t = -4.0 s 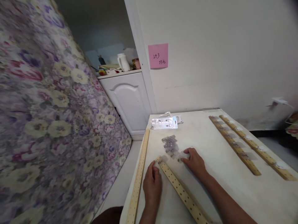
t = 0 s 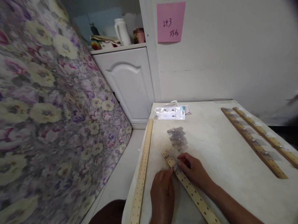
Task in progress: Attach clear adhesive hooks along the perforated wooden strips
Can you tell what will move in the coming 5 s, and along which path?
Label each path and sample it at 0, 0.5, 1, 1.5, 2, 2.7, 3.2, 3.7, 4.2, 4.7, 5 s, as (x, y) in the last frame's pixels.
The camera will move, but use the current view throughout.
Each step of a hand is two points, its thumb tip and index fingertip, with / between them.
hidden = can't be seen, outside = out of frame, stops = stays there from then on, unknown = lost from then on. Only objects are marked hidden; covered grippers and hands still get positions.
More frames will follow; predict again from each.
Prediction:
clear adhesive hook: hidden hidden hidden (183, 147) (183, 147) (186, 145) (197, 175) (217, 220) (213, 217) (194, 187) (192, 184)
left hand: (168, 181)/(174, 170) (169, 180)/(175, 170) (169, 178)/(174, 169) (170, 175)/(172, 168) (171, 176)/(172, 168) (170, 176)/(172, 168) (194, 196)/(189, 183) (214, 223)/outside outside/(213, 219) (192, 201)/(187, 187) (189, 198)/(185, 183)
right hand: (180, 163)/(178, 161) (179, 165)/(178, 160) (179, 164)/(178, 158) (185, 148)/(185, 143) (185, 149)/(184, 144) (189, 145)/(188, 146) (204, 182)/(202, 184) outside/(221, 220) (217, 209)/(214, 201) (199, 185)/(194, 179) (197, 180)/(192, 174)

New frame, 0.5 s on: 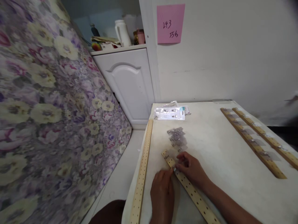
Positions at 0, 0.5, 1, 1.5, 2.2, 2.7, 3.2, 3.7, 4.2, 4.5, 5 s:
clear adhesive hook: hidden hidden (183, 148) (183, 148) (186, 145) (196, 175) (216, 220) (212, 217) (194, 187) (191, 185) (191, 185)
left hand: (168, 180)/(174, 170) (169, 178)/(174, 170) (170, 176)/(172, 168) (170, 176)/(172, 168) (170, 176)/(172, 169) (193, 195)/(189, 183) (213, 222)/outside outside/(212, 219) (192, 201)/(187, 187) (189, 198)/(185, 183) (191, 214)/(194, 197)
right hand: (178, 165)/(178, 160) (179, 164)/(178, 158) (185, 149)/(185, 144) (185, 149)/(184, 144) (188, 146)/(188, 146) (203, 182)/(202, 184) outside/(220, 220) (216, 209)/(213, 201) (199, 185)/(194, 179) (196, 180)/(191, 175) (195, 179)/(192, 175)

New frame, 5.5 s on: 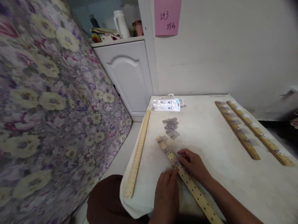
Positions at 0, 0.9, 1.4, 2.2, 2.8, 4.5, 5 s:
clear adhesive hook: (174, 134) (174, 134) (174, 134) (174, 134) (174, 134) (169, 134) (189, 144)
right hand: (181, 158)/(178, 155) (181, 158)/(178, 155) (181, 158)/(178, 155) (180, 157)/(178, 155) (177, 160)/(177, 155) (171, 136)/(168, 136) (195, 145)/(192, 145)

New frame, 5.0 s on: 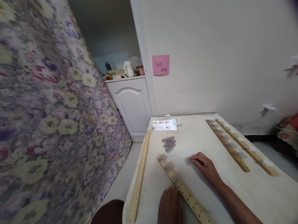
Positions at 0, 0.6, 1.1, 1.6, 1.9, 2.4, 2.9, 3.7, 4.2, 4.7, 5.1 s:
clear adhesive hook: (188, 160) (202, 186) (202, 185) (191, 190) (189, 192) stops
left hand: (176, 201)/(181, 192) (180, 200)/(183, 193) (179, 200)/(184, 194) (181, 202)/(184, 195) (181, 203)/(185, 196) (183, 200)/(186, 198) (181, 203)/(185, 194) (181, 204)/(186, 194) (181, 204)/(186, 194) stops
right hand: (192, 160)/(190, 161) (210, 185)/(203, 180) (210, 190)/(206, 181) (198, 197)/(193, 188) (195, 197)/(188, 187) (195, 191)/(190, 184) (195, 189)/(192, 185) (196, 189)/(192, 185) (196, 188)/(193, 186) (194, 189)/(191, 185) (191, 190)/(189, 184)

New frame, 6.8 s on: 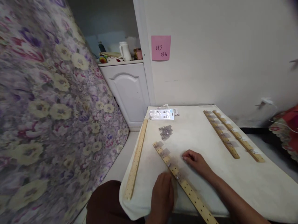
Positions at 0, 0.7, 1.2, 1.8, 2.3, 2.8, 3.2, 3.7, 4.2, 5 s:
clear adhesive hook: hidden (166, 128) (186, 147) (212, 215) (215, 215) (209, 203) (203, 196) (203, 197) (203, 197) (201, 197)
left hand: (170, 183)/(174, 180) (168, 185)/(174, 182) (170, 183)/(174, 181) (197, 204)/(191, 190) (203, 213)/(193, 195) (196, 208)/(187, 191) (185, 204)/(190, 198) (185, 202)/(192, 192) (185, 203)/(192, 192) (187, 200)/(191, 195)
right hand: (185, 157)/(184, 159) (170, 128)/(167, 128) (190, 146)/(188, 147) (200, 195)/(194, 196) (203, 196)/(201, 192) (199, 187)/(199, 185) (197, 185)/(197, 184) (198, 185)/(198, 185) (199, 184)/(198, 185) (195, 188)/(195, 183)

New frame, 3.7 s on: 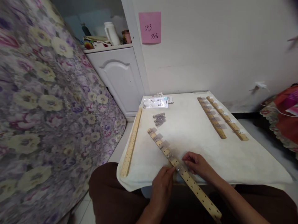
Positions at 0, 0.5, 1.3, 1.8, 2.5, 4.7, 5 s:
perforated wooden strip: (181, 170) (181, 170) (181, 170) (181, 170) (181, 170) (175, 164) (169, 159)
clear adhesive hook: (180, 167) (180, 167) (179, 168) (178, 168) (180, 172) (166, 159) (166, 159)
left hand: (172, 176)/(178, 168) (172, 176)/(178, 168) (173, 174)/(178, 170) (173, 173)/(177, 171) (171, 175)/(178, 170) (167, 175)/(171, 174) (166, 176)/(170, 175)
right hand: (185, 162)/(185, 162) (185, 162)/(185, 162) (182, 165)/(182, 161) (182, 165)/(182, 161) (182, 164)/(182, 160) (199, 193)/(196, 198) (190, 185)/(188, 191)

